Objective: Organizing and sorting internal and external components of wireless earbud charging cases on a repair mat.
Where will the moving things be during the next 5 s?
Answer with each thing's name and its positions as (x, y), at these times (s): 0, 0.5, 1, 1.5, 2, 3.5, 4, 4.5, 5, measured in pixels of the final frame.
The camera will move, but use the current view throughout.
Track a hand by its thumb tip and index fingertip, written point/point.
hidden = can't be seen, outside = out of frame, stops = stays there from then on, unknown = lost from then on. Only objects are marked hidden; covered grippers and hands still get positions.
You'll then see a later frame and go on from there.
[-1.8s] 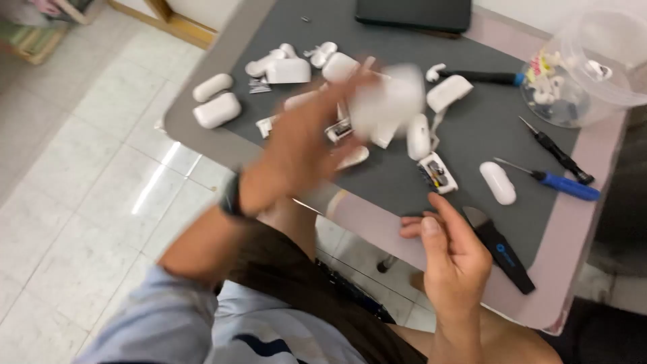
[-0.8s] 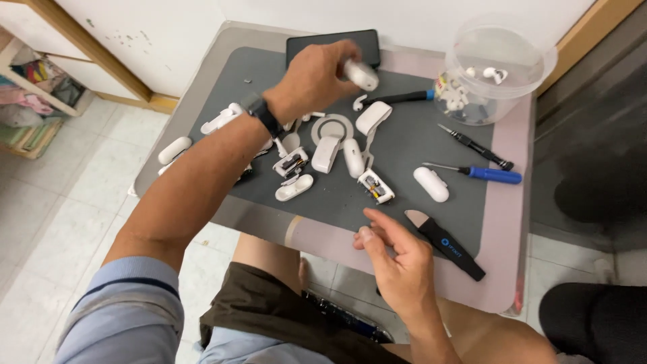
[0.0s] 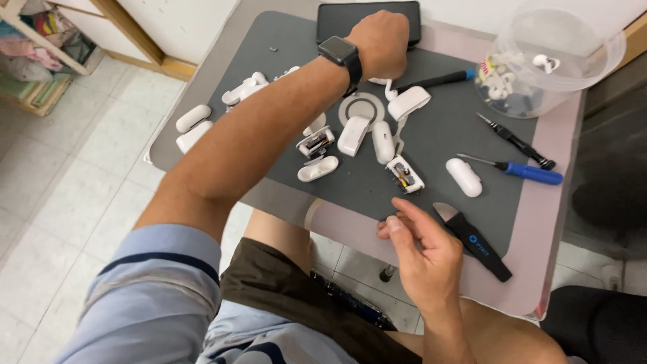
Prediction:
closed white earbud charging case: (398, 64) (371, 62) stops
empty white case shell: (408, 102) (408, 102) (408, 102) (426, 106) (391, 202) (468, 205) (468, 200) (457, 200) (435, 191)
case internal assembly with battery: (404, 174) (404, 174) (404, 174) (404, 174) (404, 174) (384, 190) (385, 180) (372, 178) (368, 193)
left hand: (384, 54)/(387, 57) (423, 93)/(410, 89) (348, 76)/(359, 79) (410, 111)/(420, 103) (382, 218)/(396, 177) (367, 198)/(374, 185) (362, 175)/(378, 172) (352, 186)/(361, 175) (356, 206)/(352, 202)
right hand: (394, 222)/(393, 201) (389, 224)/(392, 205) (476, 199)/(488, 189) (423, 224)/(408, 229) (390, 223)/(398, 191) (490, 216)/(493, 179) (486, 215)/(506, 182) (467, 210)/(472, 176) (437, 206)/(448, 175)

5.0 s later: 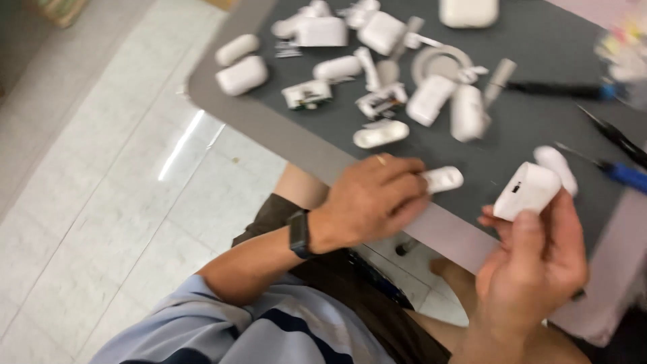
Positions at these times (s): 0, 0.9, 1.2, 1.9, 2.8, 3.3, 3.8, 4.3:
empty white case shell: (527, 192) (473, 168) (465, 164) (468, 179) stops
case internal assembly with battery: (441, 180) (428, 172) (422, 172) (417, 180) stops
empty white case shell: (430, 99) (430, 99) (430, 99) (434, 95) (416, 127) (406, 138) stops
white lidless case shell: (321, 31) (321, 31) (321, 31) (321, 31) (321, 31) (321, 31) (321, 31) outside
left hand: (428, 194)/(422, 188) (429, 179)/(414, 172) (423, 183)/(414, 168) (431, 145)/(441, 103) (406, 140)/(423, 112) (383, 161)/(410, 128) (297, 22)/outside (304, 5)/outside
right hand: (526, 210)/(545, 175) (471, 183)/(500, 165) (451, 181)/(486, 159) (470, 188)/(496, 168) (508, 195)/(542, 170) (511, 198)/(534, 175) (514, 199)/(526, 180) (511, 205)/(522, 179)

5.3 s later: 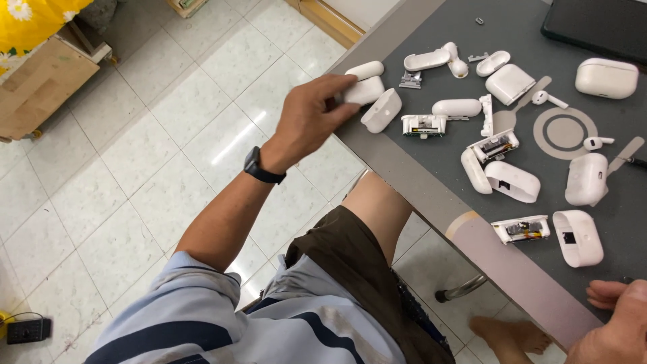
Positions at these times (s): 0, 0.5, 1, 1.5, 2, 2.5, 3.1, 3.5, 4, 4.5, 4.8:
empty white case shell: (513, 181) (513, 181) (513, 181) (513, 181) (513, 181) (513, 181) (513, 181) (513, 181) (513, 181) (515, 181) (575, 190)
white lidless case body: (364, 91) (368, 100) (365, 91) (348, 91) stops
white case body with exposed internals: (586, 179) (586, 179) (586, 179) (586, 179) (619, 192) (634, 262) (627, 258) (616, 263) (612, 175) (619, 170) (619, 170)
left hand: (355, 107)/(358, 80) (361, 115)/(359, 98) (361, 105)/(356, 99) (558, 157)/(614, 179) (608, 193)/outside outside (571, 232)/(618, 213) (617, 278)/(645, 249) (628, 137)/(610, 133) (486, 188)/(534, 172) (564, 186)/(571, 181)
right hand: (634, 279)/(597, 281) (633, 275)/(593, 274) (634, 276)/(645, 257) (644, 285)/outside (646, 289)/outside (622, 283)/outside (615, 266)/outside (606, 269)/outside (523, 320)/(534, 300) (505, 299)/(527, 274) (578, 283)/(605, 264)

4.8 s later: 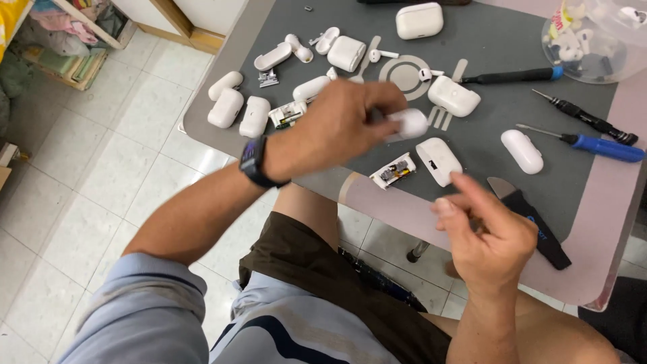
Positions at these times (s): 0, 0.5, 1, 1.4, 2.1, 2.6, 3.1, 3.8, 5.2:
empty white case shell: (406, 124) (498, 194) (514, 200) (513, 198) (531, 206) (521, 203) (518, 209) (519, 200) (508, 176)
case internal assembly with battery: (350, 107) (350, 107) (350, 107) (364, 95) (383, 89) (387, 107) (376, 119) stops
case internal assembly with green circuit board: (287, 114) (287, 114) (287, 114) (287, 114) (287, 114) (287, 114) (287, 114) (329, 125) (482, 167)
left hand: (400, 124)/(401, 118) (428, 203)/(435, 180) (333, 114)/(316, 112) (353, 115)/(359, 88) (374, 94)/(383, 85) (377, 111)/(380, 95) (274, 125)/(273, 94) (321, 149)/(314, 112) (471, 166)/(486, 160)
right hand: (446, 199)/(455, 176) (499, 204)/(496, 179) (544, 198)/(498, 195) (539, 195)/(497, 169) (556, 201)/(506, 171) (544, 197)/(499, 172) (537, 196)/(508, 172) (540, 198)/(504, 169) (524, 194)/(521, 171)

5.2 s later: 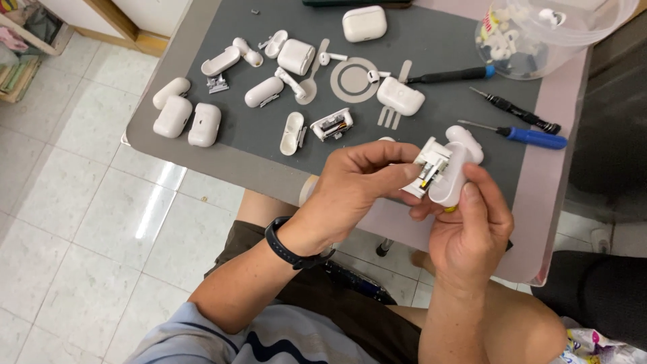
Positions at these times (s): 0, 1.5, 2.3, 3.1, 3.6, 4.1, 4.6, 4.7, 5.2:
empty white case shell: (452, 174) (439, 184) (441, 182) (448, 183) (439, 184) (436, 182) (433, 199) (433, 196) (403, 207)
case internal assembly with green circuit board: (427, 168) (427, 169) (428, 172) (439, 174) (435, 174) (439, 173) (433, 198) hidden hidden
left hand: (416, 167)/(429, 162) (407, 186)/(430, 155) (414, 188)/(423, 162) (422, 198)/(429, 169) (406, 194)/(422, 171) (427, 204)/(433, 174) (440, 228)/(432, 195) (436, 213)/(437, 182) (396, 209)/(412, 184)
right hand: (468, 189)/(463, 169) (444, 195)/(422, 185) (447, 193)/(425, 174) (451, 196)/(436, 171) (443, 196)/(422, 185) (443, 193)/(427, 185) (458, 205)/(443, 147) (416, 204)/(441, 149) (389, 218)/(409, 157)

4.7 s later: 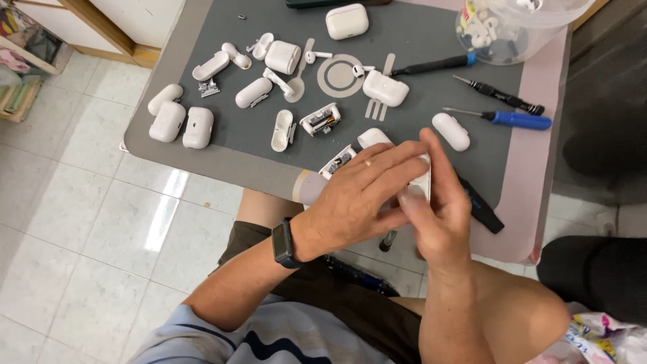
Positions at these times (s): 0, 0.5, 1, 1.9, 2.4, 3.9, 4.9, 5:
empty white case shell: (421, 180) (392, 192) (385, 190) (392, 168) (403, 164) (432, 150) (414, 158) (415, 157)
left hand: (424, 196)/(422, 165) (384, 194)/(398, 169) (368, 209)/(382, 165) (373, 179)/(370, 150) (384, 169)/(379, 138) (391, 154)/(392, 125) (398, 164)/(393, 132) (401, 165)/(392, 127)
right hand: (405, 190)/(427, 135) (380, 205)/(396, 145) (375, 199)/(393, 167) (395, 186)/(414, 145) (402, 178)/(414, 145) (427, 164)/(452, 140) (413, 173)/(436, 149) (420, 170)/(438, 147)

